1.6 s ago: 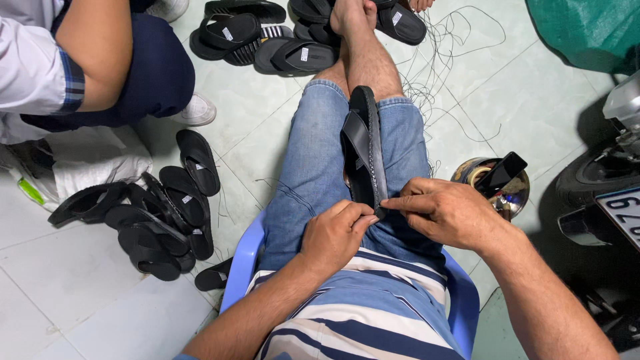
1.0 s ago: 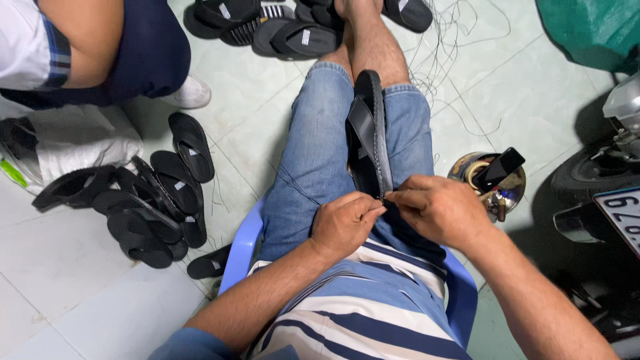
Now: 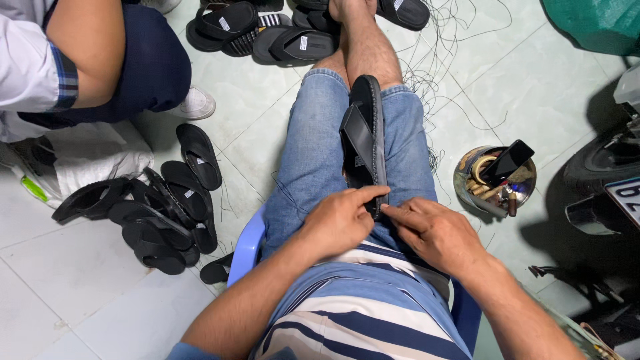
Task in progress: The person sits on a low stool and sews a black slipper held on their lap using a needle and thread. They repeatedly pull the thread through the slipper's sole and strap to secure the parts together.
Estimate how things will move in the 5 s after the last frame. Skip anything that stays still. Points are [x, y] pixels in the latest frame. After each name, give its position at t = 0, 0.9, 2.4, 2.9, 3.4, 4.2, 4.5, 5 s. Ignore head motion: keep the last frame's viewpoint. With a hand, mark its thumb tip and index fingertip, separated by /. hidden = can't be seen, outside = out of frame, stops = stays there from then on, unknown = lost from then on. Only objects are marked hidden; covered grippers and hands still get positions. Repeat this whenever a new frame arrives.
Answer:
sewing awl needle: [385, 210] [409, 214] [410, 212] [399, 204] [380, 208] [384, 206] [380, 215] [383, 211]
black sewing thread: [359, 216] [380, 214] [385, 210] hidden hidden [302, 193] [297, 196] [369, 211]
left hand: [369, 215]/[386, 191] [356, 228]/[364, 192] [369, 225]/[369, 201] [365, 223]/[367, 217] [356, 214]/[356, 201] [377, 214]/[378, 212] [368, 224]/[367, 225] [368, 215]/[376, 202]
right hand: [403, 229]/[387, 212] [384, 216]/[395, 230] [388, 213]/[388, 207] [389, 209]/[386, 200] [400, 217]/[383, 206] [398, 213]/[390, 207] [396, 232]/[389, 223] [394, 223]/[385, 214]

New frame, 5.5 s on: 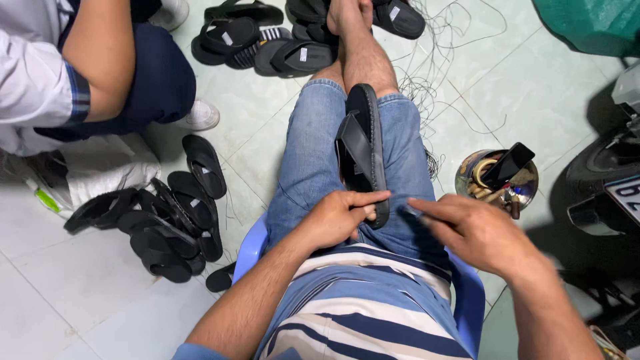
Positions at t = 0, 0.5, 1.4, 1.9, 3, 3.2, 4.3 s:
sewing awl needle: [415, 212] [411, 218] [403, 210] [409, 215] [384, 214] [381, 213] [379, 212]
black sewing thread: [373, 219] [380, 223] [382, 218] [383, 215] [309, 188] [309, 190] hidden
left hand: [370, 210]/[389, 196] [360, 233]/[372, 196] [350, 236]/[356, 233] [362, 223]/[369, 212] [374, 225]/[374, 220] [376, 222]/[378, 217] [366, 225]/[381, 199]
right hand: [433, 228]/[413, 203] [388, 222]/[384, 225] [391, 216]/[390, 199] [391, 216]/[390, 212] [402, 225]/[384, 216] [395, 223]/[387, 219] [390, 224]/[381, 213]

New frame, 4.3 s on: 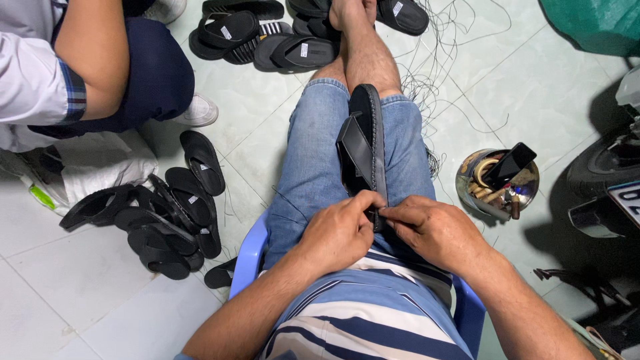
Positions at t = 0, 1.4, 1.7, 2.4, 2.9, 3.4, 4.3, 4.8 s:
black slipper with stitched sole: [363, 150] [366, 158] [361, 163] [365, 158] [363, 157] [363, 155] [366, 150] [368, 159]
sewing awl needle: [381, 214] hidden [405, 209] [411, 210] [406, 216] [387, 206] [388, 209] [385, 214]
black sewing thread: hidden [366, 215] [370, 213] [377, 207] hidden hidden [311, 200] [305, 183]
left hand: [367, 228]/[383, 201] [353, 226]/[357, 217] [351, 235]/[357, 238] [356, 210]/[367, 199] [360, 216]/[366, 214] [324, 193]/[322, 176] [383, 217]/[385, 213] [359, 241]/[357, 237]
right hand: [392, 227]/[382, 216] [456, 180]/[462, 156] [394, 214]/[392, 207] [393, 214]/[391, 210] [390, 226]/[386, 220] [407, 217]/[391, 206] [403, 215]/[394, 209] [401, 229]/[394, 221]

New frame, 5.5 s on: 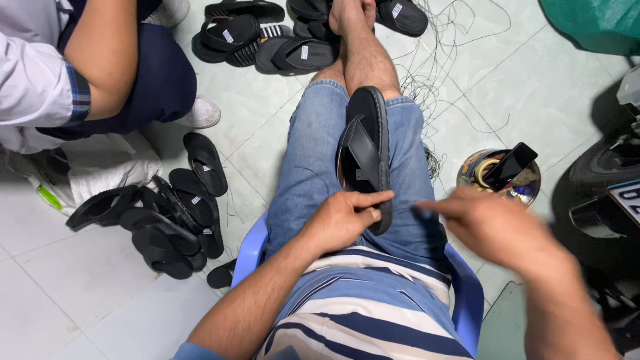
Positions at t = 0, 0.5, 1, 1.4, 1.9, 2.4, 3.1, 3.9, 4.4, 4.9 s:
sewing awl needle: [420, 211] [423, 214] [405, 225] [374, 224] [448, 209] [406, 211] [409, 216] [389, 213] [388, 213] [384, 212]
black sewing thread: hidden hidden [378, 225] [364, 226] [367, 223] [370, 219] [338, 207] [299, 192] [306, 195] [362, 216]
left hand: [374, 214]/[392, 196] [376, 235]/[389, 200] [372, 237]/[386, 201] [363, 241]/[366, 199] [363, 221]/[369, 211] [354, 231]/[361, 224] [367, 224]/[373, 206] [373, 225]/[373, 211] [381, 221]/[383, 216] [355, 234]/[353, 230]
right hand: [435, 234]/[404, 214] [401, 217]/[398, 216] [390, 229]/[386, 226] [387, 229]/[375, 226] [439, 180]/[444, 188] [398, 213]/[397, 203] [395, 220]/[398, 218] [403, 220]/[391, 213] [404, 218]/[393, 214] [399, 226]/[393, 221]

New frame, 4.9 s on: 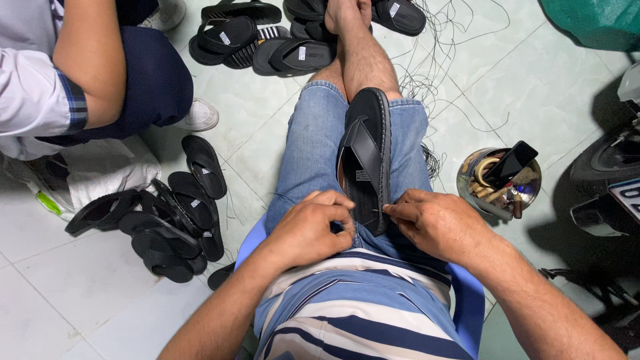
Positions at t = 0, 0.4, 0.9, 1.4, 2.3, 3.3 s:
sewing awl needle: [383, 211] [384, 211] [420, 215] [419, 215] hidden [413, 212]
black sewing thread: [360, 216] [373, 211] [380, 213] [388, 214] [368, 214] hidden
left hand: [354, 234]/[352, 230] [368, 214]/[372, 195] [370, 208]/[388, 190] [368, 227]/[380, 195] [348, 226]/[356, 224] [362, 211]/[370, 196]
right hand: [399, 224]/[393, 219] [397, 224]/[390, 217] [410, 228]/[402, 202] [393, 217]/[399, 226] [467, 177]/[477, 152] [393, 214]/[398, 212]

